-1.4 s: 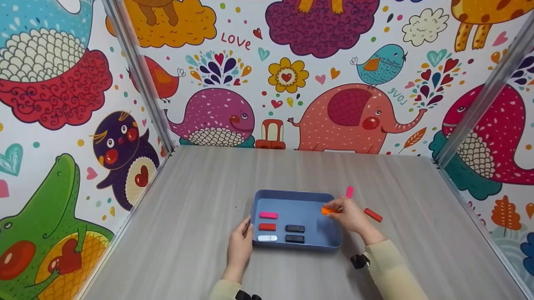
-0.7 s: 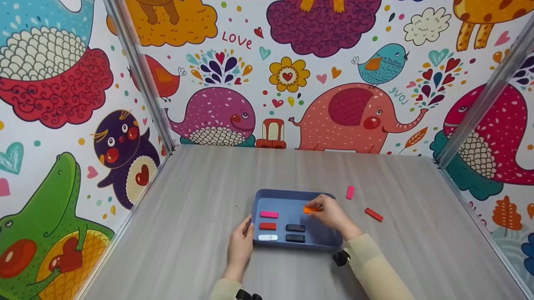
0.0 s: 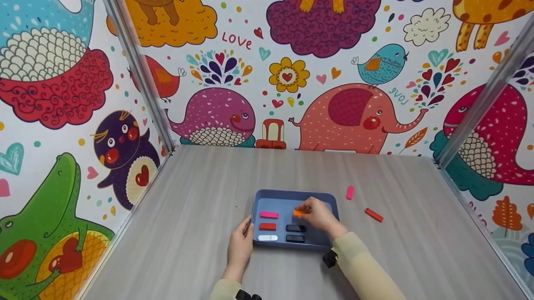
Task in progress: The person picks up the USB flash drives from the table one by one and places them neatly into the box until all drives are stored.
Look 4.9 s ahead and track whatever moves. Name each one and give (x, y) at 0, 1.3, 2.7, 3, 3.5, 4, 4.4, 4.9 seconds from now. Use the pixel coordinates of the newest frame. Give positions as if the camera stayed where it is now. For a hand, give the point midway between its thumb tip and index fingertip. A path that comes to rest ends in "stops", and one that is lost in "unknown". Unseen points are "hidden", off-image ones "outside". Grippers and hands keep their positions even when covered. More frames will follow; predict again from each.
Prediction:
right hand: (297, 218) (290, 222) (292, 221) (296, 221) (304, 220) (311, 217) (318, 214) (327, 212)

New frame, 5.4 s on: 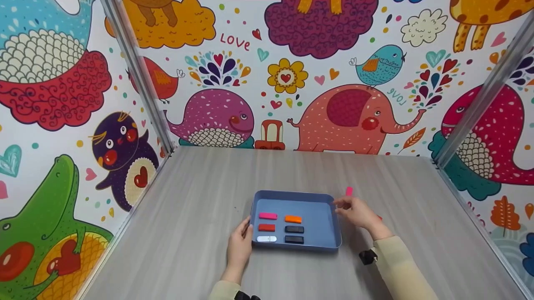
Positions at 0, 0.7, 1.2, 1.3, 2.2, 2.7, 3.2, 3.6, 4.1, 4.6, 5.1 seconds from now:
right hand: (335, 212) (348, 209) (355, 207) (357, 207) (368, 211) (369, 212) (369, 216) stops

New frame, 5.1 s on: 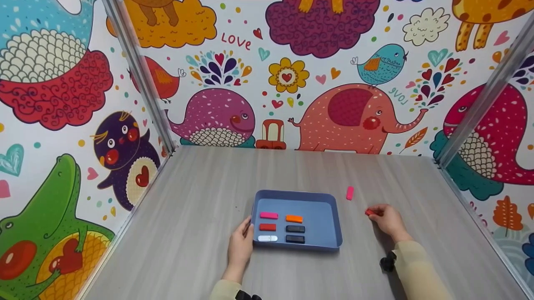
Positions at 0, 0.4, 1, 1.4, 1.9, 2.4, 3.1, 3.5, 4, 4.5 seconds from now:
red USB flash drive: (372, 214) (371, 213) (367, 212) (364, 211) (359, 210) (354, 213) (339, 221) (332, 227) (325, 230) (321, 234)
right hand: (370, 217) (369, 217) (365, 216) (361, 215) (356, 215) (351, 217) (335, 225) (327, 230) (320, 234) (316, 238)

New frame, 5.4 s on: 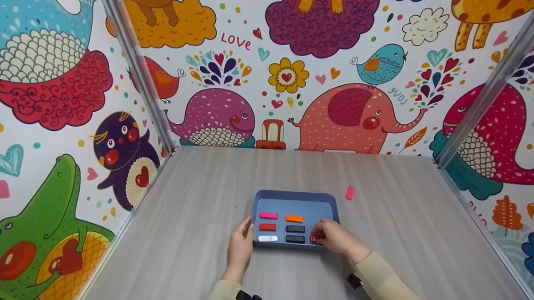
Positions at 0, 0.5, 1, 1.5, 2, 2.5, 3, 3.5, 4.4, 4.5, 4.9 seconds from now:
right hand: (315, 243) (315, 244) (315, 244) (315, 244) (314, 243) (315, 238) (318, 234) (323, 229) (333, 214) (335, 212) (340, 206)

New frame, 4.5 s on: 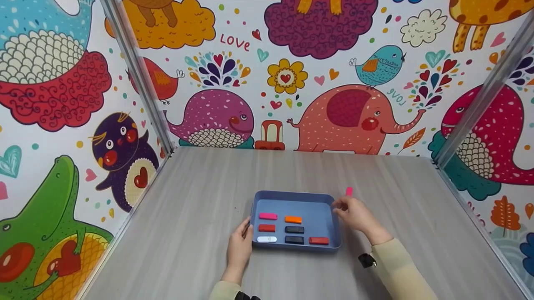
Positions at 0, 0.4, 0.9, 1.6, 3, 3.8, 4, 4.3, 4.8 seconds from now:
right hand: (334, 213) (339, 206) (347, 198) (353, 198) (343, 203) stops

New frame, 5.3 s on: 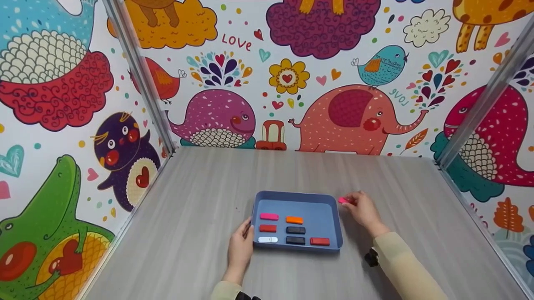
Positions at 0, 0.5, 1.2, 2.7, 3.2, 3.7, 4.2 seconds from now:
pink USB flash drive: (345, 201) (342, 203) (332, 214) (316, 228) stops
right hand: (344, 206) (339, 209) (329, 218) (313, 234) stops

